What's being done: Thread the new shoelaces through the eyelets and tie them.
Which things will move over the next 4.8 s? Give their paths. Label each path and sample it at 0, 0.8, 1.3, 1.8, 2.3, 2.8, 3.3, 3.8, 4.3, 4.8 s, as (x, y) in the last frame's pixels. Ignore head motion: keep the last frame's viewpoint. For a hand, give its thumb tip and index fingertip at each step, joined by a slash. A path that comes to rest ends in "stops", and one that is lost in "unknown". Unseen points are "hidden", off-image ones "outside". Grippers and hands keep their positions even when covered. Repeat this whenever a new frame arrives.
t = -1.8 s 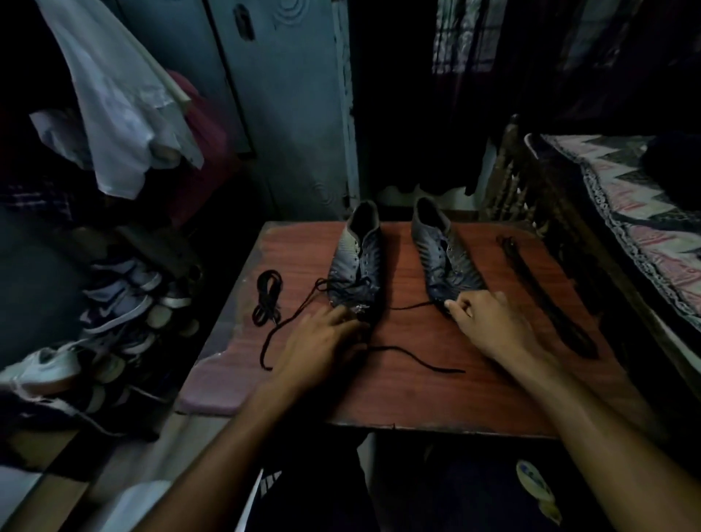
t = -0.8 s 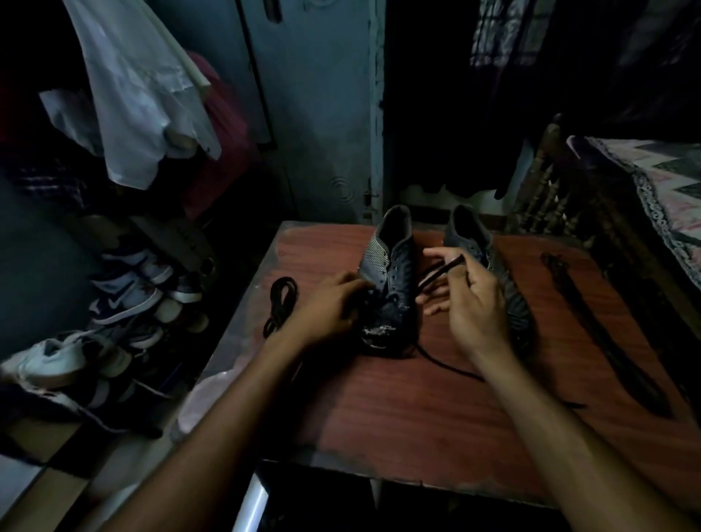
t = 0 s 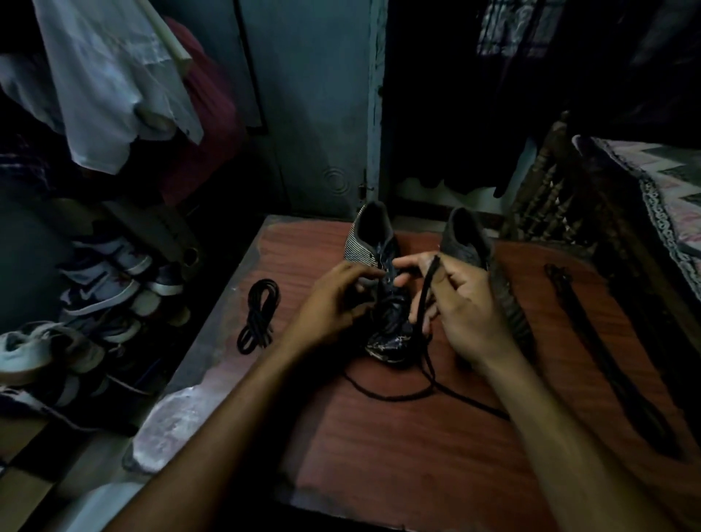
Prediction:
black shoelace: (422, 329) (419, 343) (425, 348) (426, 349) (427, 349) (427, 351) (429, 351) (434, 356) stops
left hand: (371, 307)/(380, 275) (367, 287)/(381, 259) (384, 289)/(384, 283) (388, 281)/(385, 282) (385, 286)/(384, 283) (391, 278)/(386, 284) (393, 276)/(392, 273) (388, 284)/(386, 274) (396, 282)/(393, 274) (395, 286)/(397, 275)
right hand: (425, 255)/(397, 263) (431, 252)/(420, 246) (419, 257)/(410, 252) (417, 262)/(417, 259) (428, 248)/(405, 260) (408, 258)/(398, 270) (389, 277)/(391, 259) (410, 277)/(406, 271) (407, 284)/(401, 280) (404, 290)/(407, 287)

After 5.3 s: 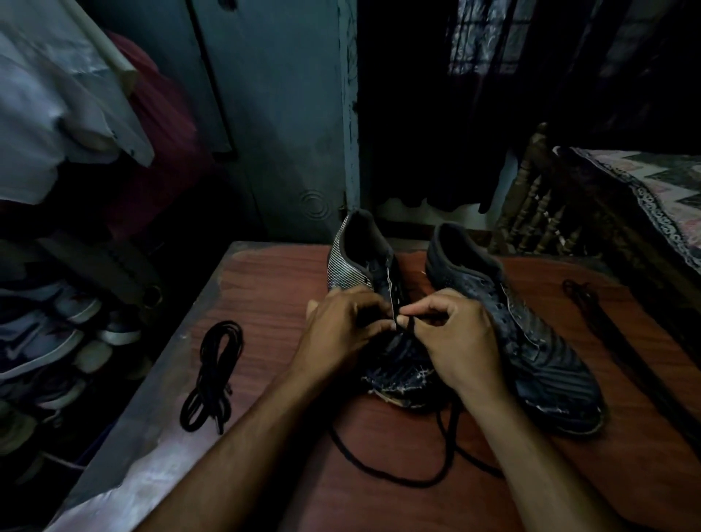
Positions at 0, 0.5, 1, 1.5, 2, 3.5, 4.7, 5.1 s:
black shoelace: (450, 421) (443, 423) (442, 432) (419, 417) (346, 372) (395, 331) (400, 320) (390, 317)
left hand: (398, 319)/(395, 315) (349, 281)/(351, 285) (367, 304)/(375, 298) (375, 319)/(373, 325) (319, 268)/(311, 276) (357, 285)/(355, 279) (379, 297)/(379, 294) (367, 292)/(365, 286)
right hand: (401, 318)/(400, 312) (369, 338)/(392, 302) (429, 333)/(430, 325) (410, 349)/(391, 367) (408, 378)/(395, 379) (405, 383)/(397, 381) (406, 380)/(393, 375) (404, 389)/(390, 386)

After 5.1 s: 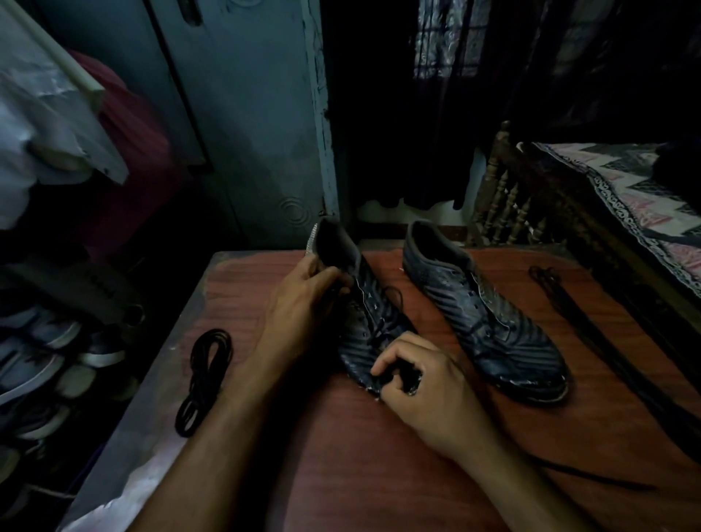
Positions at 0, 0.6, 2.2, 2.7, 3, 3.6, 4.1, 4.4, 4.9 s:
dark striped shoe with white patterned side: (364, 307) (360, 320) (371, 332) (371, 332) (371, 332) (371, 332) (372, 313) (366, 309) (360, 308)
black shoelace: (372, 313) (370, 321) (334, 263) (340, 277) (344, 273) (353, 309) (371, 316) (361, 310) (351, 288)
left hand: (349, 291)/(347, 285) (321, 282)/(327, 277) (275, 264)/(295, 236) (347, 280)/(354, 282) (332, 271)/(342, 273) (302, 262)/(313, 267) (347, 298)/(335, 286) (340, 293)/(338, 285) (337, 285)/(324, 285)
right hand: (390, 378)/(377, 376) (396, 352)/(389, 345) (269, 151)/(253, 186) unknown

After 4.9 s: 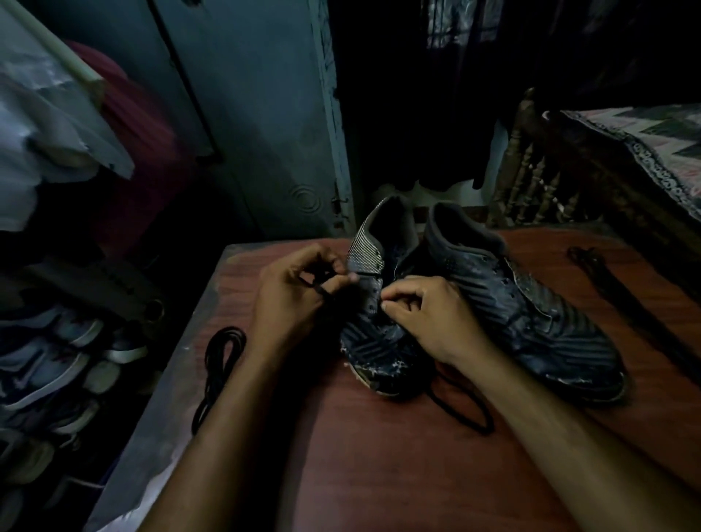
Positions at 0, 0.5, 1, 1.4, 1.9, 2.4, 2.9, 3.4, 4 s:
black shoelace: (370, 280) (370, 301) (368, 308) (367, 310) (369, 312) (377, 311) (367, 295) (376, 291) (380, 290)
left hand: (355, 276)/(341, 278) (362, 306)/(366, 296) (360, 311)/(366, 251) (358, 312)/(354, 232) (366, 315)/(362, 236) (358, 293)/(369, 270) (347, 282)/(355, 290) (346, 275)/(349, 294) (346, 299)/(364, 300)
right hand: (380, 306)/(375, 301) (377, 308)/(375, 305) (374, 306)/(372, 303) (374, 307)/(372, 303) (377, 308)/(373, 307) (399, 274)/(406, 284) (456, 231)/(453, 242) (406, 257)/(424, 277) (413, 250)/(422, 249)

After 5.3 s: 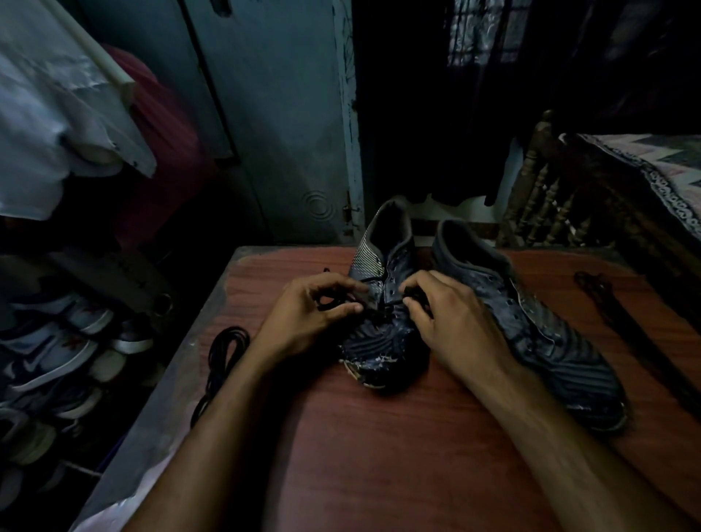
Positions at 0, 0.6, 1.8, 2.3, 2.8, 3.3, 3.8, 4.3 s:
black shoelace: (383, 307) (388, 299) (388, 306) (384, 305) (380, 301) (370, 296) (379, 298) (381, 299)
left hand: (360, 309)/(366, 296) (353, 309)/(371, 290) (360, 307)/(362, 306) (373, 308)/(377, 303) (374, 304)/(376, 307) (363, 294)/(370, 296) (368, 293)/(373, 294) (371, 296)/(378, 298)
right hand: (404, 298)/(401, 289) (417, 288)/(417, 290) (452, 262)/(448, 261) (402, 306)/(391, 297) (381, 309)/(378, 305) (368, 301)/(368, 298) (378, 300)/(372, 314) (382, 293)/(393, 316)

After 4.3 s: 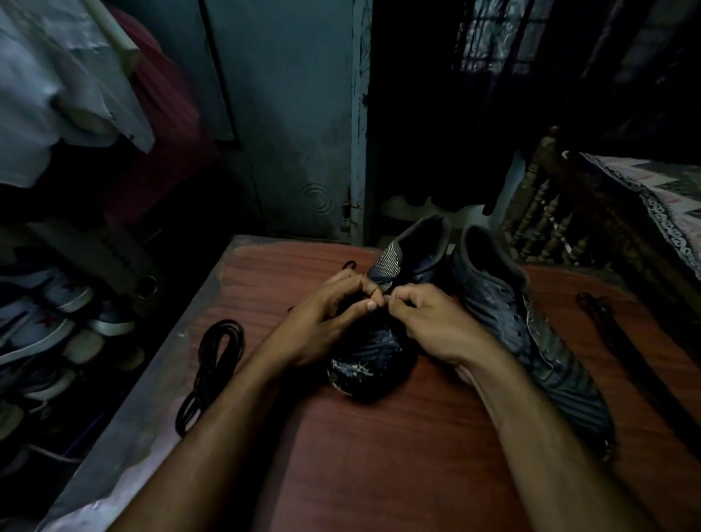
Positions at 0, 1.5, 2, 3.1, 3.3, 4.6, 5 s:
black shoelace: (386, 304) (379, 307) (381, 307) (384, 310) (385, 308) (391, 282) (410, 291)
left hand: (376, 301)/(384, 304) (370, 305)/(373, 308) (377, 309)/(374, 304) (365, 315)/(390, 291) (360, 314)/(383, 287) (333, 268)/(333, 277) (385, 291)/(389, 251)
right hand: (387, 298)/(396, 322) (381, 311)/(381, 315) (380, 310)/(379, 312) (375, 329)/(388, 309) (390, 326)/(403, 306) (455, 263)/(447, 296) (440, 274)/(439, 308)

